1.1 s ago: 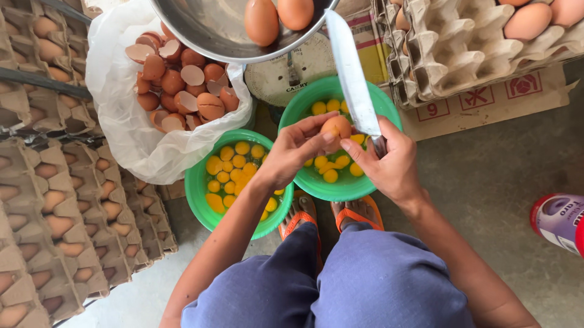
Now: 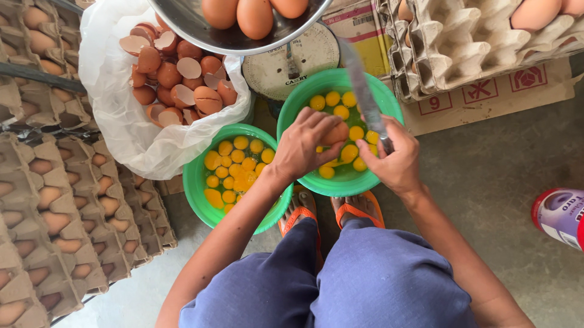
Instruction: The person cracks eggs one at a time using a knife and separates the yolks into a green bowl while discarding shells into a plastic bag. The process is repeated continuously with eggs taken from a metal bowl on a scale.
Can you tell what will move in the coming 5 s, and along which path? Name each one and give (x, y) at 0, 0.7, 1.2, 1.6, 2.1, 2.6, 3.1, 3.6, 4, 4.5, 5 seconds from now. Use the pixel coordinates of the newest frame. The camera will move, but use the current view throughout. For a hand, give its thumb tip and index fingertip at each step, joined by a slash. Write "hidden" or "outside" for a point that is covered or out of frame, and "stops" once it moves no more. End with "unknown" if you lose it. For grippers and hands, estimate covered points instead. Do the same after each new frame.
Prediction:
large kitchen knife: (364, 96) (393, 79) (382, 82) (325, 76) (358, 84) (359, 86) (368, 83) (396, 76) (407, 71) (407, 71) (376, 69)
brown egg: (220, 11) (220, 11) (217, 3) (314, 115) (334, 119) (342, 132) (342, 129) (291, 111) hidden hidden hidden
brown egg: (255, 16) (255, 16) (255, 16) (255, 16) (255, 16) (255, 16) (255, 16) (255, 16) (255, 16) (247, 6) (327, 111)
left hand: (340, 147)/(340, 120) (172, 29)/outside (232, 26)/outside (310, 130)/(315, 94) (331, 138)/(333, 101) (347, 133)/(344, 119) (346, 140)/(345, 111) (292, 123)/(288, 94) (154, 40)/(120, 4) (257, 23)/(237, 3) (324, 129)/(326, 91)
right hand: (359, 143)/(367, 117) (370, 134)/(380, 111) (370, 137)/(374, 116) (364, 146)/(369, 111) (371, 139)/(378, 102) (350, 144)/(356, 123) (360, 140)/(362, 117) (375, 133)/(386, 108) (383, 130)/(394, 107) (379, 131)/(391, 108) (395, 140)/(410, 102)

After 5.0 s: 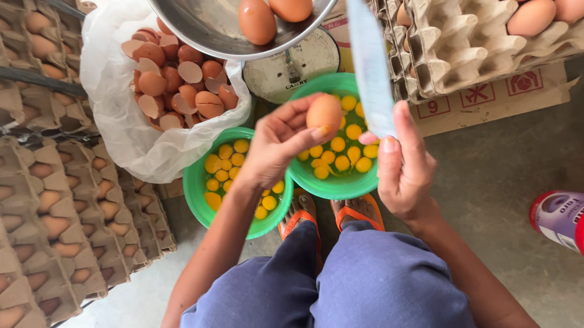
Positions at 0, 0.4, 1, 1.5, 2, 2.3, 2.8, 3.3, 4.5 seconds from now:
large kitchen knife: (372, 73) (354, 86) (351, 90) (355, 92) (361, 99) (364, 101) (322, 102) (413, 70) (367, 83)
brown egg: (324, 115) (337, 116) (338, 134) (339, 138) (341, 141) (362, 139) (334, 145) (160, 68) hidden
brown egg: (257, 21) (257, 21) (257, 21) (257, 21) (257, 21) (257, 21) (257, 21) (257, 21) (328, 122)
left hand: (320, 132)/(322, 95) (334, 135)/(335, 101) (342, 138)/(342, 119) (345, 147)/(349, 125) (346, 151)/(346, 120) (330, 143)/(337, 126) (326, 152)/(331, 132) (157, 67)/(110, 43) (328, 142)/(327, 100)
right hand: (391, 143)/(406, 105) (374, 139)/(380, 102) (349, 147)/(356, 128) (355, 144)/(356, 126) (361, 136)/(363, 128) (371, 130)/(375, 123) (334, 137)/(340, 126) (382, 124)/(382, 106) (382, 150)/(384, 117)

